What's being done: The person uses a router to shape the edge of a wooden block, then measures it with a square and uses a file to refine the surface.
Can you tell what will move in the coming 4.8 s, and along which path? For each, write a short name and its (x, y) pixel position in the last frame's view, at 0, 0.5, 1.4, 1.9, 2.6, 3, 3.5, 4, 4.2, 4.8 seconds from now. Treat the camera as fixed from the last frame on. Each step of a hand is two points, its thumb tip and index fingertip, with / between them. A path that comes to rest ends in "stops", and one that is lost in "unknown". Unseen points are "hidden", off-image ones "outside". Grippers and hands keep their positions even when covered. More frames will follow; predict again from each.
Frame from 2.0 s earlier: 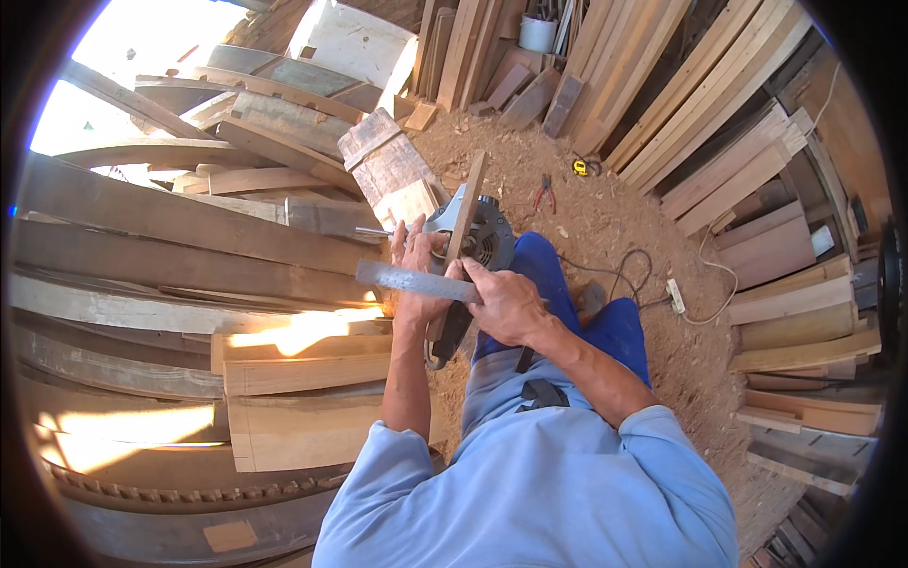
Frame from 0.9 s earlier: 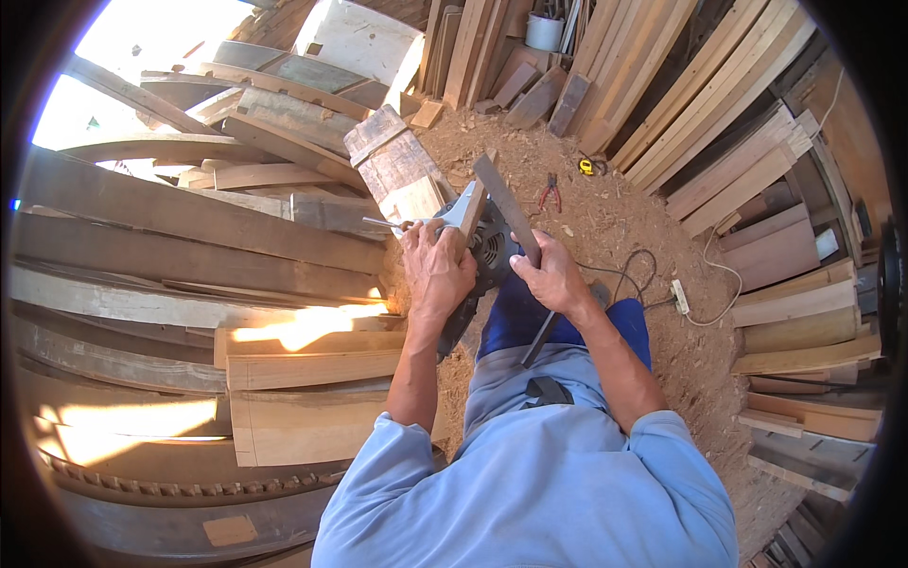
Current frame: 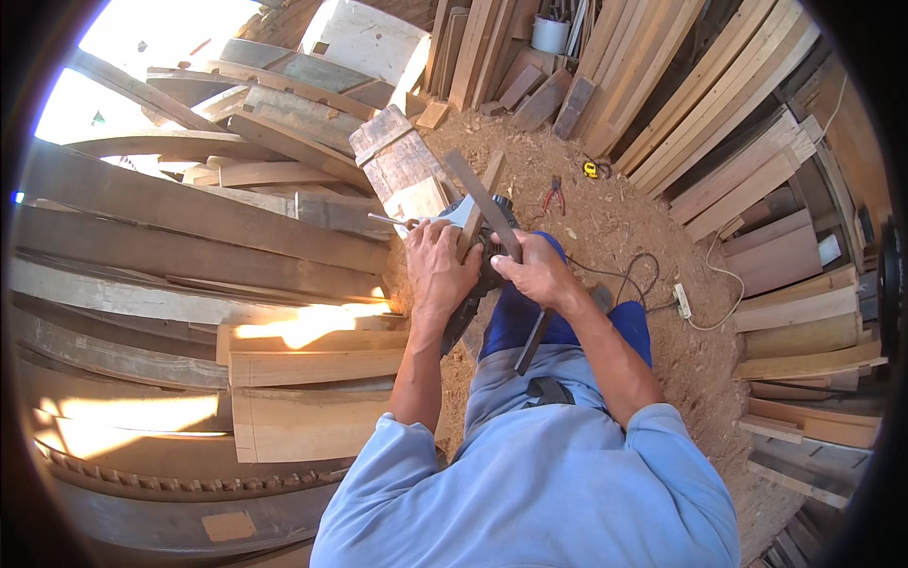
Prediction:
metal try square: (498, 224) (540, 235) (470, 250) (516, 222) (537, 245) (538, 248) (539, 246) (552, 234) stops
left hand: (477, 250)/(458, 234) (480, 249)/(454, 240) (469, 260)/(453, 235) (473, 264)/(459, 245) (471, 266)/(461, 244) (474, 264)/(463, 241) (475, 263)/(464, 242) (483, 255)/(476, 233) stops
right hand: (493, 258)/(497, 249) (556, 250)/(570, 233) (491, 269)/(490, 231) (517, 249)/(524, 226) (571, 254)/(583, 255) (569, 257)/(584, 260) (570, 254)/(583, 258) (581, 241)/(595, 246) (579, 241)/(593, 247) (580, 245)/(598, 252)

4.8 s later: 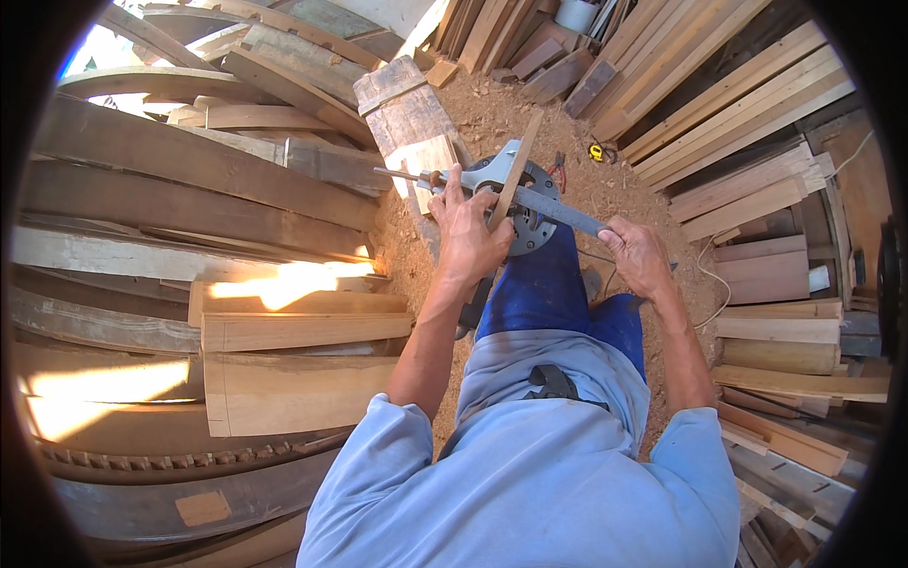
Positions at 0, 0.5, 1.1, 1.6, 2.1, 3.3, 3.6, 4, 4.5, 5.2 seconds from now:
electric router with wooden fence: (505, 210) (505, 212) (505, 212) (506, 213) (484, 234) (485, 222) (487, 214) stops
metal try square: (573, 217) (573, 216) (573, 217) (596, 213) (526, 203) (566, 210) stops
left hand: (500, 225)/(495, 199) (501, 225)/(494, 200) (501, 225)/(494, 200) (503, 226)/(495, 203) (484, 250)/(473, 231) (473, 239)/(471, 218) (481, 229)/(479, 208) stops
right hand: (602, 232)/(618, 242) (602, 231)/(617, 240) (600, 230)/(615, 238) (592, 233)/(602, 233) (523, 232)/(527, 246) (596, 222)/(602, 226) (598, 216)/(604, 219) (590, 215)/(595, 218) stops

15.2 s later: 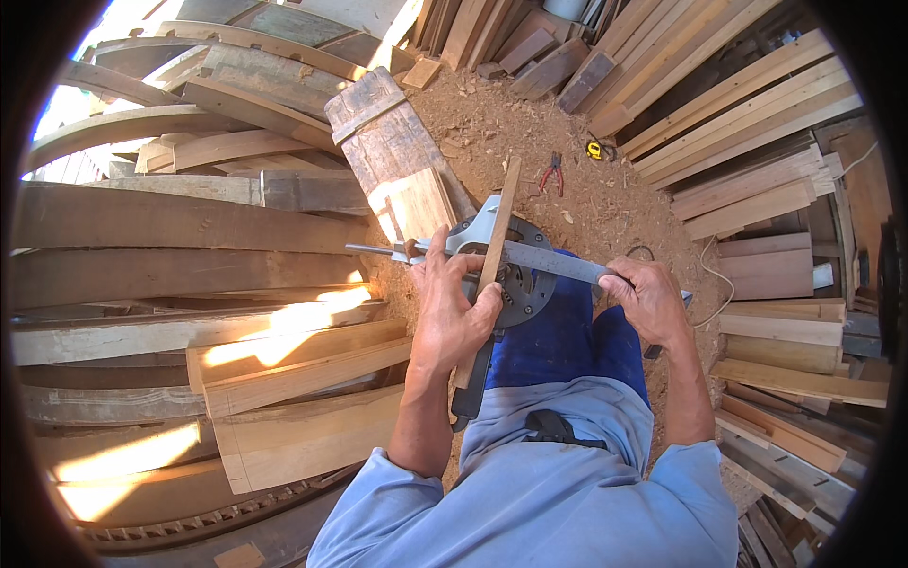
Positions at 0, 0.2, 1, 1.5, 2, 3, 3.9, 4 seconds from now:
electric router with wooden fence: (495, 271) (495, 271) (495, 276) (484, 290) (474, 299) (469, 301) (466, 281) (463, 284)
metal try square: (572, 267) (571, 266) (654, 265) (646, 423) (630, 449) hidden hidden hidden
left hand: (492, 293)/(486, 266) (492, 291)/(486, 266) (489, 291)/(482, 264) (468, 304)/(465, 276) (442, 326)/(450, 298) (438, 324)/(450, 295) (414, 245)/(404, 245) (416, 245)/(406, 247)
right hand: (604, 279)/(610, 279) (604, 278)/(610, 278) (666, 287)/(667, 297) (638, 433)/(635, 447) (603, 474)/(606, 480) (556, 244)/(562, 198) (555, 311)/(550, 315) (557, 292)/(551, 299)

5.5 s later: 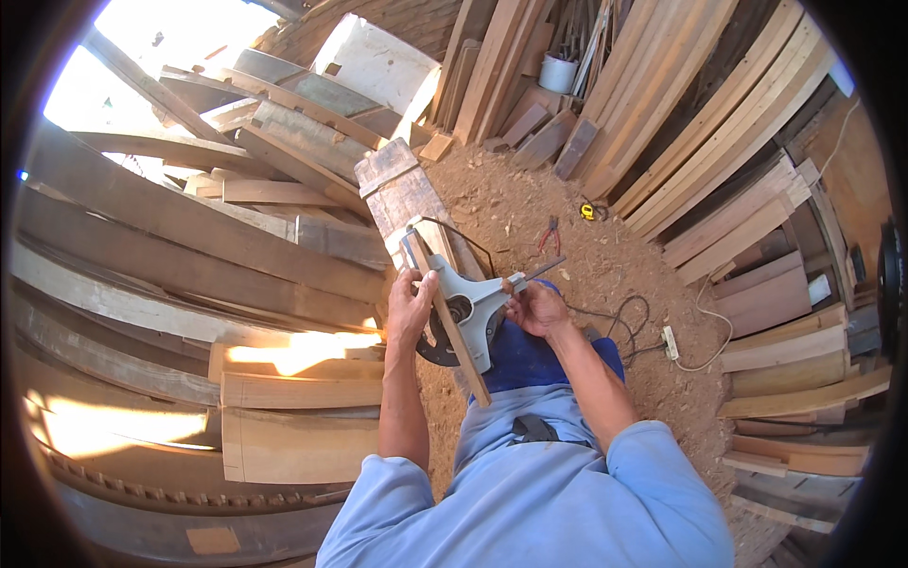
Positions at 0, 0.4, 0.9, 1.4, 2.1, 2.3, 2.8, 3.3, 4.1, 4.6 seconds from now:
left hand: (433, 273)/(428, 278) (440, 267)/(426, 276) (438, 269)/(430, 282) (437, 277)/(430, 280) (440, 269)/(431, 280) (434, 266)/(427, 280) (424, 261)/(403, 254) (414, 265)/(404, 261) (421, 324)/(399, 328) (472, 255)/(451, 255)
right hand: (525, 275)/(507, 280) (531, 288)/(511, 294) (530, 294)/(516, 304) (524, 298)/(518, 309) (540, 303)/(529, 306) (547, 308)/(535, 313) (520, 349)/(514, 357) (521, 354)/(515, 360) (458, 367)/(463, 382) (443, 369)/(439, 380)

